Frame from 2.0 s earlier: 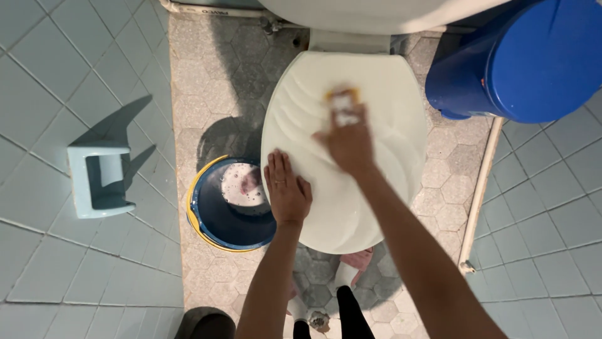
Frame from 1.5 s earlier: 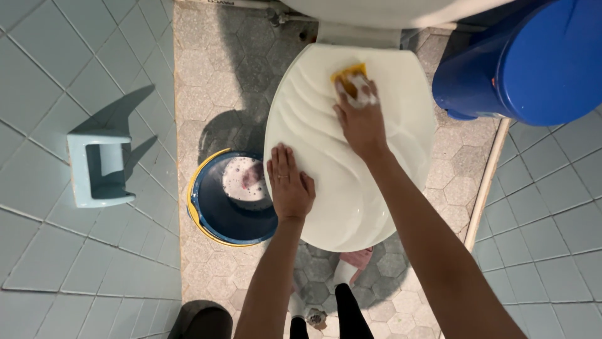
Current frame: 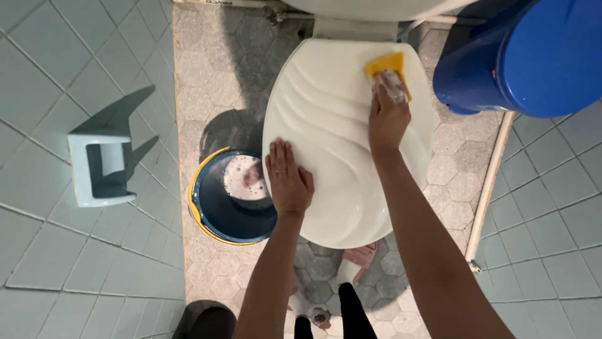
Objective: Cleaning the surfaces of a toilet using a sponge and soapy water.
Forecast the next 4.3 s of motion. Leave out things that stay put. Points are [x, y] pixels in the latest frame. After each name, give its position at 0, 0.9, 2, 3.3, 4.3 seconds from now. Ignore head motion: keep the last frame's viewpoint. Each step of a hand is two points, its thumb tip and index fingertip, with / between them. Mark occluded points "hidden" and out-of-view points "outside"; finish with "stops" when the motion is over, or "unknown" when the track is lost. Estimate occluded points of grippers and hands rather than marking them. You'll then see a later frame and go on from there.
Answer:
yellow and green sponge: [388, 73] [297, 80] [319, 103] [369, 62] [367, 80]
right hand: [376, 90]/[379, 75] [296, 101]/[288, 76] [317, 118]/[314, 94] [359, 82]/[365, 63] [352, 101]/[367, 78]

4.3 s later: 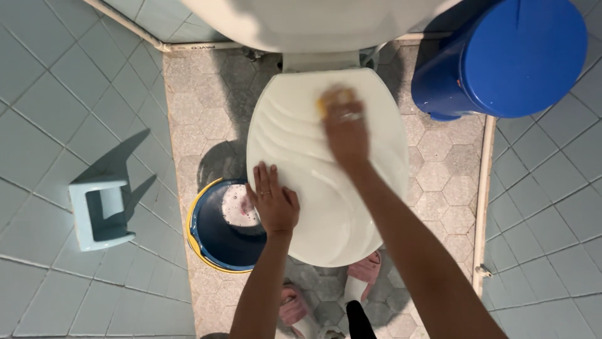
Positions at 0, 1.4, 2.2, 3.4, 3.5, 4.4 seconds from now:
yellow and green sponge: [336, 102] [364, 149] [236, 226] [287, 215] [309, 202] [367, 125]
left hand: [284, 189]/[272, 165] [284, 190]/[268, 172] [230, 269]/[223, 259] [265, 209]/[269, 208] [284, 205]/[280, 196] [281, 189]/[270, 168]
right hand: [325, 122]/[336, 100] [352, 156]/[360, 134] [236, 231]/[240, 220] [287, 225]/[278, 211] [308, 209]/[299, 196] [351, 133]/[352, 116]

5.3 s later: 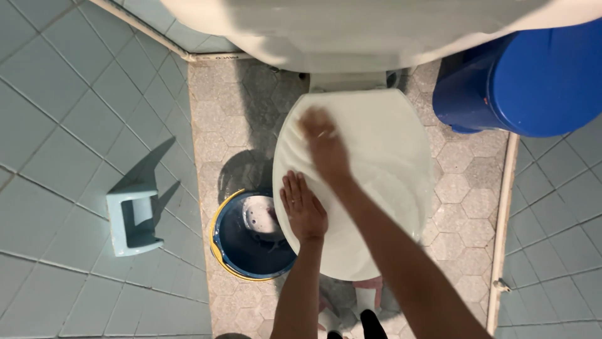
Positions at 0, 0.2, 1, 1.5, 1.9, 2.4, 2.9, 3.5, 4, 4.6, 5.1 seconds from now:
yellow and green sponge: [312, 122] [331, 164] [369, 184] [324, 151] [347, 179] [375, 214] [334, 148] [383, 143] [448, 137] outside outside
left hand: [310, 194]/[300, 174] [309, 194]/[298, 174] [303, 193]/[289, 176] [302, 193]/[290, 174] [301, 193]/[290, 174] [302, 194]/[291, 174] [302, 194]/[290, 173] [302, 194]/[291, 172] [300, 194]/[291, 172] [305, 176]/[284, 150] outside
right hand: [318, 143]/[307, 121] [330, 180]/[322, 162] [363, 193]/[355, 176] [326, 166]/[315, 147] [386, 136]/[389, 117] [374, 219]/[366, 200] [333, 160]/[330, 138] [354, 131]/[361, 106] [441, 155]/[455, 135] outside outside

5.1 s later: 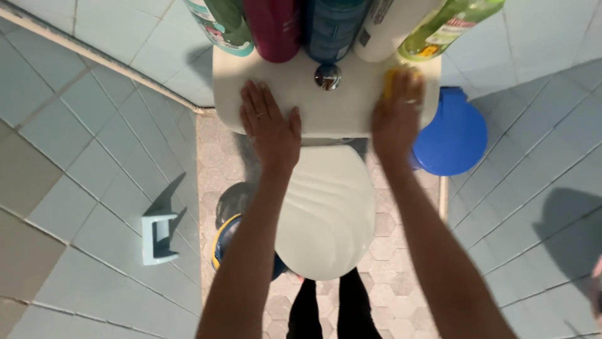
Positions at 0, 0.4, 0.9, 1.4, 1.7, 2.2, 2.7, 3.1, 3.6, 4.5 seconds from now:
yellow and green sponge: [399, 87] [351, 100] [346, 97] [299, 97] [299, 87] [339, 90] [414, 80] [407, 104] [395, 99] [367, 97]
left hand: [295, 106]/[259, 84] [300, 111]/[263, 75] [309, 136]/[263, 73] [305, 134]/[262, 72] [307, 135]/[263, 73] [308, 135]/[265, 73] [308, 134]/[263, 72] [309, 134]/[266, 74] stops
right hand: [380, 103]/[398, 72] [354, 118]/[346, 85] [346, 118]/[346, 79] [301, 116]/[292, 83] [308, 110]/[293, 83] [338, 111]/[337, 75] [401, 109]/[406, 77] [382, 123]/[411, 92] [401, 110]/[405, 101] [377, 120]/[369, 102]

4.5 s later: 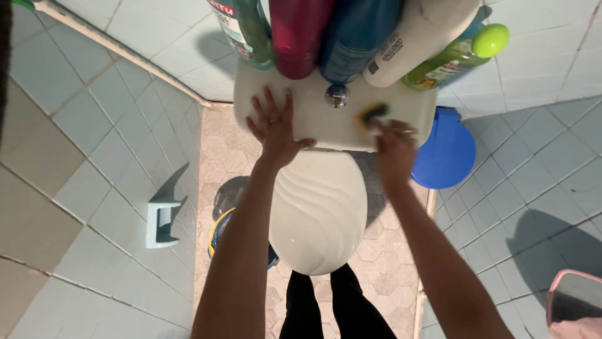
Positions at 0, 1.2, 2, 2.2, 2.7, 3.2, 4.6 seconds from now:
yellow and green sponge: [374, 118] [238, 89] [299, 149] [349, 154] [332, 154] hidden [339, 145]
left hand: [317, 144]/[288, 92] [233, 107]/[236, 100] [285, 122]/[248, 98] [293, 125]/[251, 96] [299, 130]/[253, 94] [300, 130]/[255, 96] [280, 176]/[295, 117]
right hand: [381, 138]/[376, 122] [242, 102]/[237, 78] [309, 165]/[294, 157] [367, 162]/[348, 154] [354, 162]/[334, 154] [306, 158]/[305, 152] [354, 154]/[331, 154]

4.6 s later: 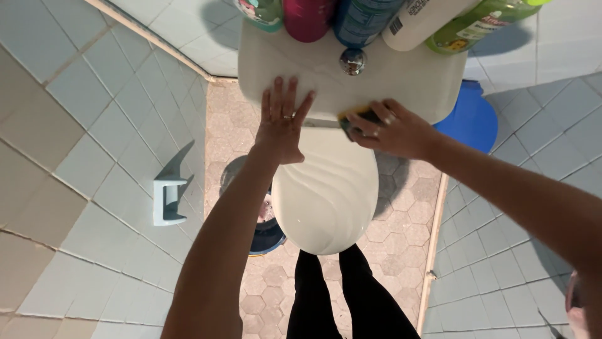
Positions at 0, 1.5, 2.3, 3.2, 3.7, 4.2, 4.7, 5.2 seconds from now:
yellow and green sponge: [359, 121] [386, 93] [389, 82] [388, 67] [424, 58] [421, 73] [409, 80] [426, 73]
left hand: [295, 153]/[312, 90] [336, 114]/[312, 63] [337, 115]/[314, 62] [338, 115]/[315, 62] [338, 115]/[314, 62] [336, 118]/[309, 64] stops
right hand: [375, 130]/[351, 129] [394, 110]/[393, 93] [392, 100]/[394, 76] [387, 92]/[387, 67] [412, 83]/[415, 56] [413, 91]/[418, 70] [416, 97]/[416, 75] [434, 88]/[443, 64]

